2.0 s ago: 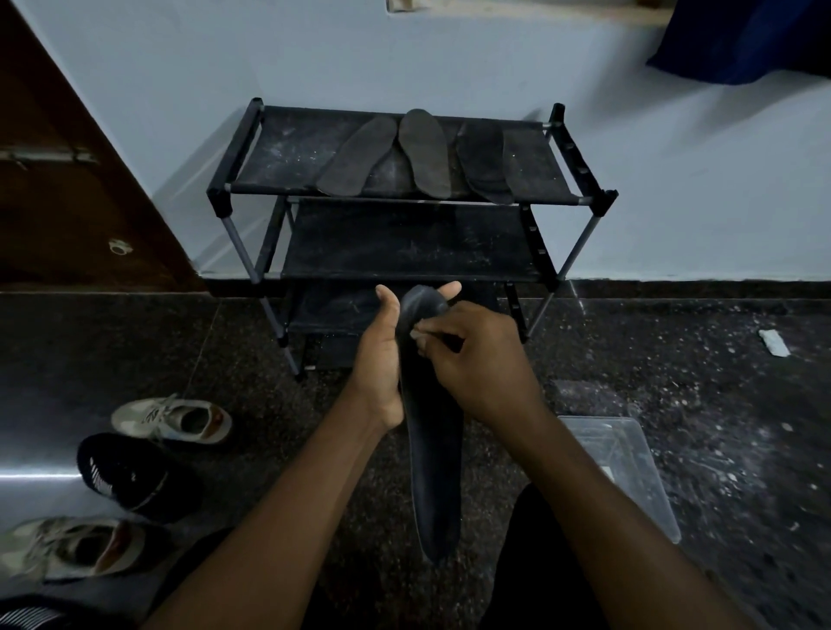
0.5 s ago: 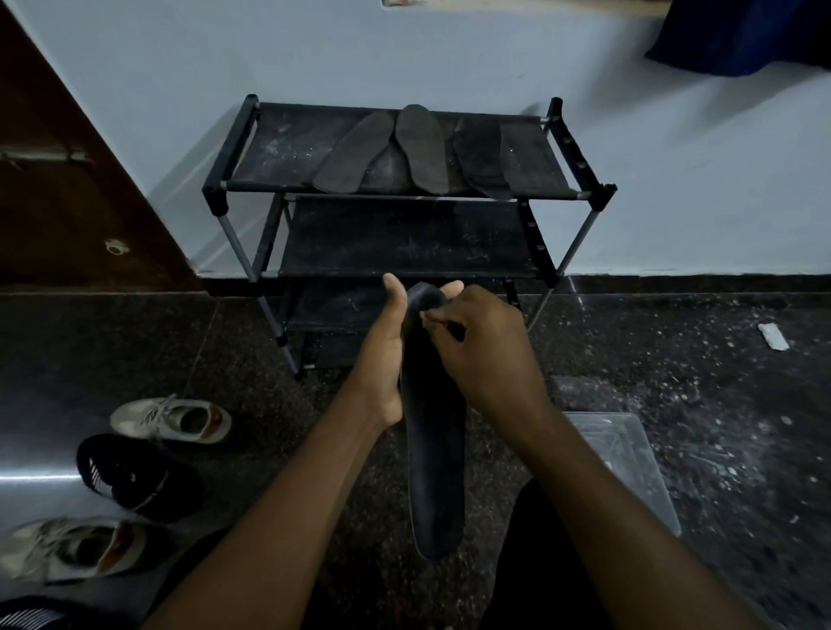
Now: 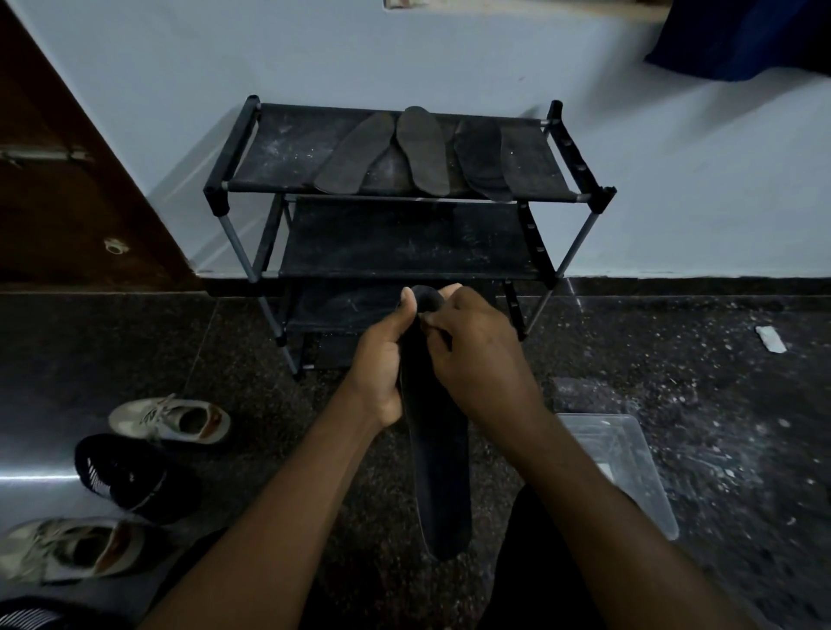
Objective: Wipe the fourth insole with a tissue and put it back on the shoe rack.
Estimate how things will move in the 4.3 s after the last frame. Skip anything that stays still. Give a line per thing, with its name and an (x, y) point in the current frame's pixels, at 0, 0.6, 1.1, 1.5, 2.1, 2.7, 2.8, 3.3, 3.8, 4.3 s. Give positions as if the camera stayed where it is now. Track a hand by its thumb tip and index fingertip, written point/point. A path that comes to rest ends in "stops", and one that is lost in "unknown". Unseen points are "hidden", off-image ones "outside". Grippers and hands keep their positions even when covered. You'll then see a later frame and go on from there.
small crumpled tissue: (425, 317) (447, 320) (445, 311) (447, 308) (422, 315) (439, 301) (429, 301) (425, 311) (436, 302) (423, 302)
left hand: (409, 292)/(452, 303) (406, 291)/(453, 301) (401, 289)/(454, 302) (404, 288)/(457, 301) (402, 288)/(456, 306) (411, 292)/(462, 310) (412, 291)/(461, 313) (391, 281)/(450, 287) (404, 292)/(445, 289) (393, 287)/(453, 295)
right hand: (434, 320)/(427, 335) (457, 314)/(451, 335) (452, 309)/(448, 329) (457, 304)/(451, 316) (432, 321)/(422, 310) (446, 303)/(440, 297) (436, 305)/(429, 297) (434, 312)/(425, 308) (444, 303)/(434, 300) (433, 304)/(422, 296)

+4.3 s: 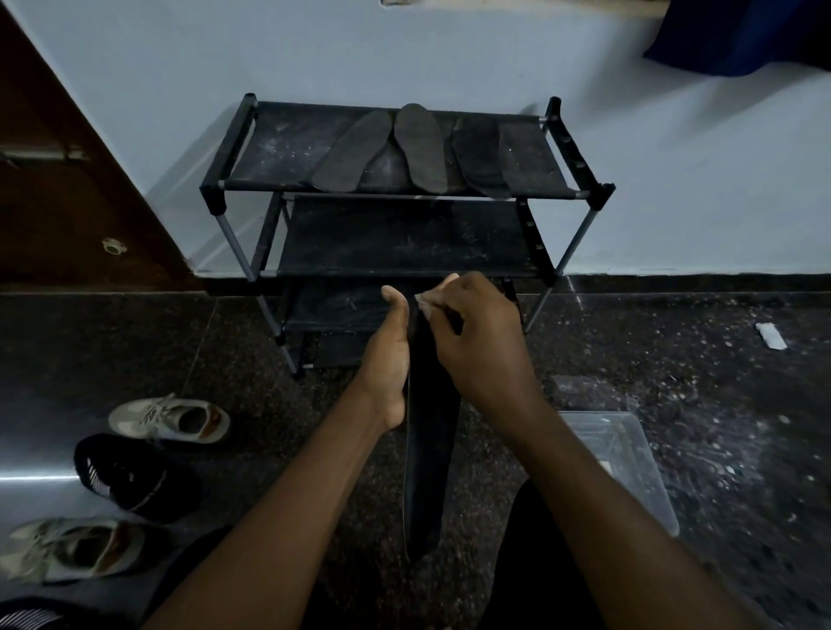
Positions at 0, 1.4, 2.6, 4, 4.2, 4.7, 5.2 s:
black insole: (431, 422) (433, 425) (435, 428) (425, 401) (421, 393) (436, 366) (463, 366)
small crumpled tissue: (421, 300) (401, 329) (409, 323) (430, 335) (427, 341) (460, 317) (497, 314)
left hand: (390, 285)/(452, 293) (373, 286)/(440, 291) (382, 287)/(448, 301) (365, 285)/(420, 284) (356, 282)/(412, 282) (423, 299)/(447, 307) (456, 350)/(460, 341)
right hand: (431, 302)/(420, 294) (411, 328)/(403, 330) (416, 321)/(408, 323) (435, 327)/(432, 323) (430, 332)/(428, 328) (464, 309)/(462, 306) (497, 309)/(493, 309)

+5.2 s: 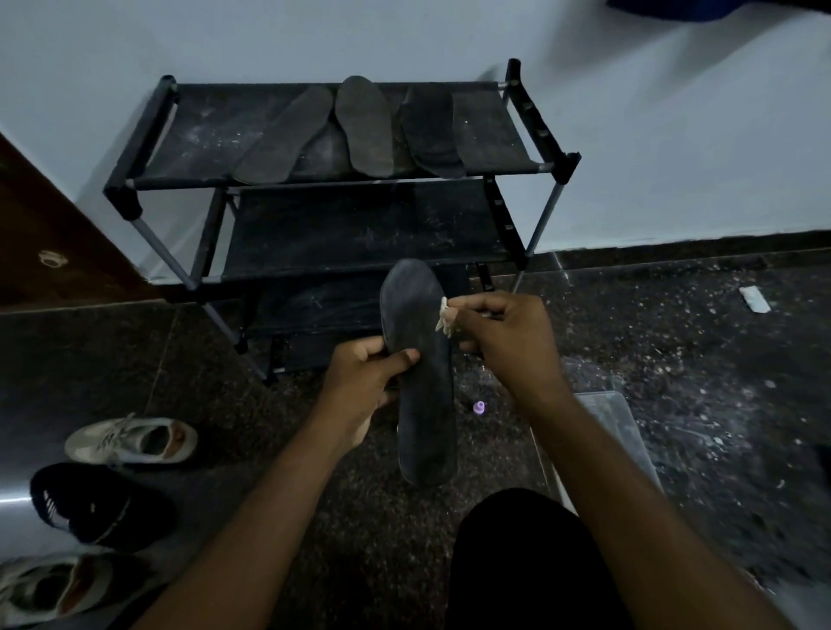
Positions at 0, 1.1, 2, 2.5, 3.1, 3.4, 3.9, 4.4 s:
black insole: (423, 370) (534, 435) (533, 388) (540, 318) (524, 168) (503, 131) (494, 132) (495, 140)
small crumpled tissue: (444, 317) (592, 475) (615, 489) (615, 489) hidden hidden hidden hidden
left hand: (414, 353)/(419, 342) (534, 424)/(532, 422) (531, 371)/(532, 363) (529, 305)/(523, 313) (504, 150)/(491, 149) (488, 118)/(476, 120) (483, 118)/(468, 120) (476, 136)/(462, 133)
right hand: (453, 306)/(449, 305) (601, 470)/(596, 475) (563, 386)/(558, 384) (577, 318)/(571, 312) (560, 151)/(561, 148) (540, 123)/(541, 129) (521, 127)/(530, 124) (529, 128)/(538, 126)

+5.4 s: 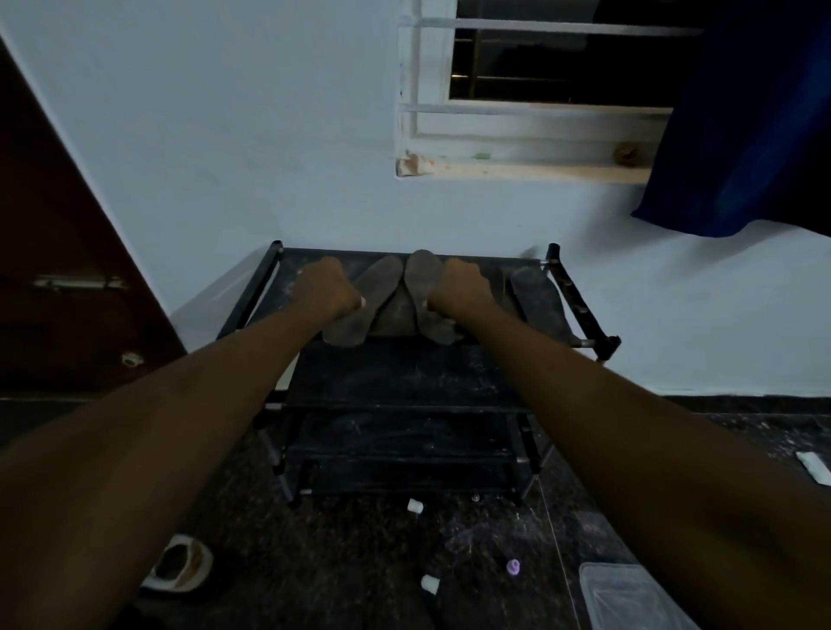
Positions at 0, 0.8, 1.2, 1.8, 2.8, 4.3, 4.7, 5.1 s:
grey insole: (366, 299) (356, 309) (346, 337) (310, 458) (352, 409) (363, 391) (412, 425) (412, 425)
grey insole: (428, 296) (406, 305) (397, 330) (391, 438) (406, 399) (403, 375) (419, 388) (419, 388)
left hand: (368, 307)/(340, 298) (342, 317)/(338, 308) (334, 353)/(332, 349) (306, 452)/(296, 453) (347, 401)/(337, 399) (360, 379)/(345, 382) (398, 397)/(384, 398) (469, 330)/(460, 341)
right hand: (433, 290)/(442, 285) (424, 309)/(429, 312) (416, 337)/(423, 343) (416, 449)/(423, 456) (423, 394)/(427, 395) (424, 374)/(432, 378) (426, 391)/(435, 386) (511, 324)/(503, 339)

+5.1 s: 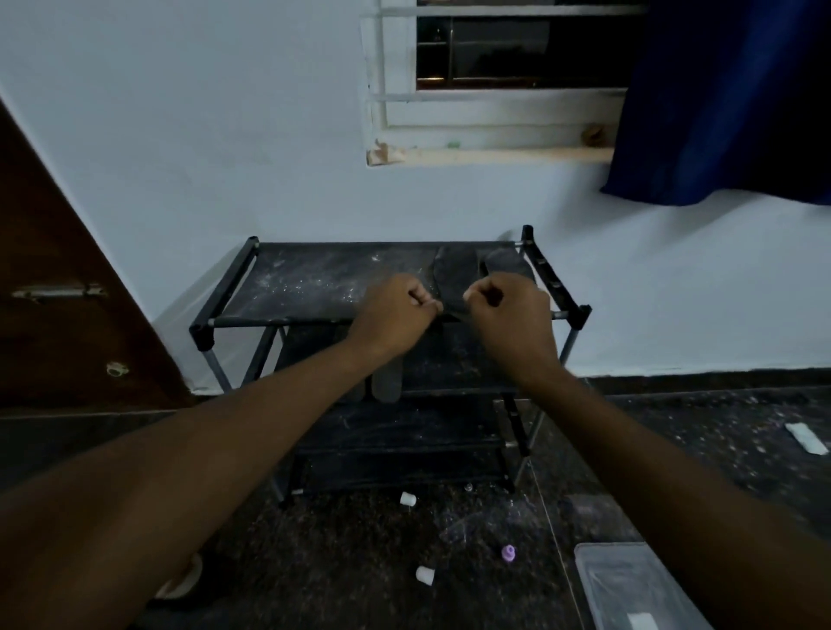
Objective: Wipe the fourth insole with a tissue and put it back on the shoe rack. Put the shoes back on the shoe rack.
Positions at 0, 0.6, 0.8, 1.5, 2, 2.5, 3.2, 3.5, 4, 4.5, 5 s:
black insole: (506, 262) (508, 282) (507, 280) (495, 296) (485, 382) (486, 433) (469, 360) (469, 360) (468, 359) (464, 352) (464, 352)
black insole: (453, 277) (461, 280) (461, 282) (450, 294) (431, 372) (415, 433) (429, 360) stops
left hand: (437, 303)/(429, 314) (460, 284)/(437, 287) (456, 288)/(442, 290) (439, 296)/(429, 286) (416, 379)/(407, 379) (403, 433)/(391, 436) (414, 356)/(401, 350) unknown
right hand: (476, 292)/(469, 307) (502, 290)/(521, 270) (505, 296)/(527, 275) (518, 295)/(523, 286) (505, 380)/(506, 379) (508, 429)/(505, 429) (486, 354)/(494, 352) unknown

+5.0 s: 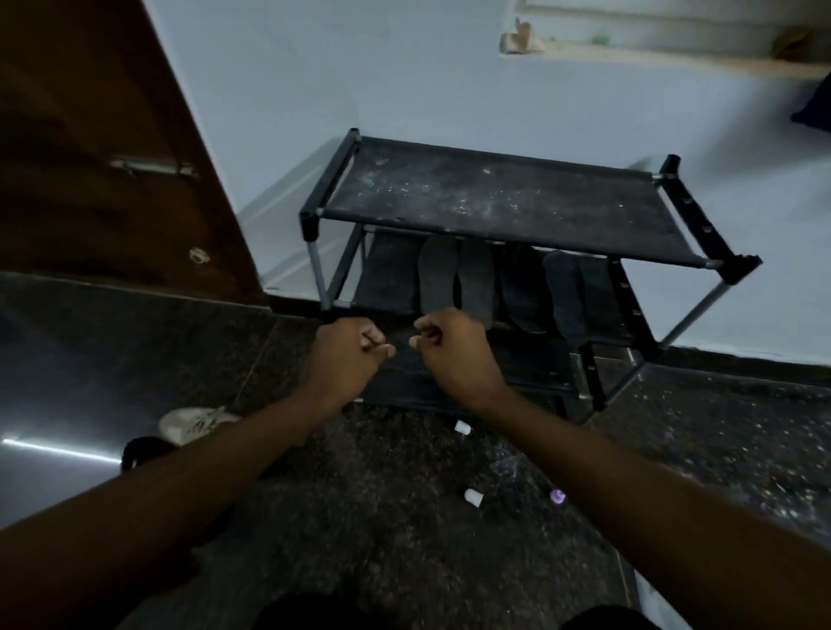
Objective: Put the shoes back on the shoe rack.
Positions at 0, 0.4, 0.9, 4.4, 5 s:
white sneaker: (199, 425) (199, 425) (199, 425) (299, 434) (285, 419)
white sneaker: hidden (65, 547) (65, 547) (244, 453) (226, 440)
left hand: (391, 346)/(382, 351) (247, 393)/(237, 394) (173, 450)/(166, 451) (304, 491)/(306, 500) (271, 491)/(271, 499)
right hand: (414, 336)/(419, 324) (281, 368)/(283, 363) (223, 403)/(224, 398) (321, 495)/(322, 499) (296, 479)/(304, 478)

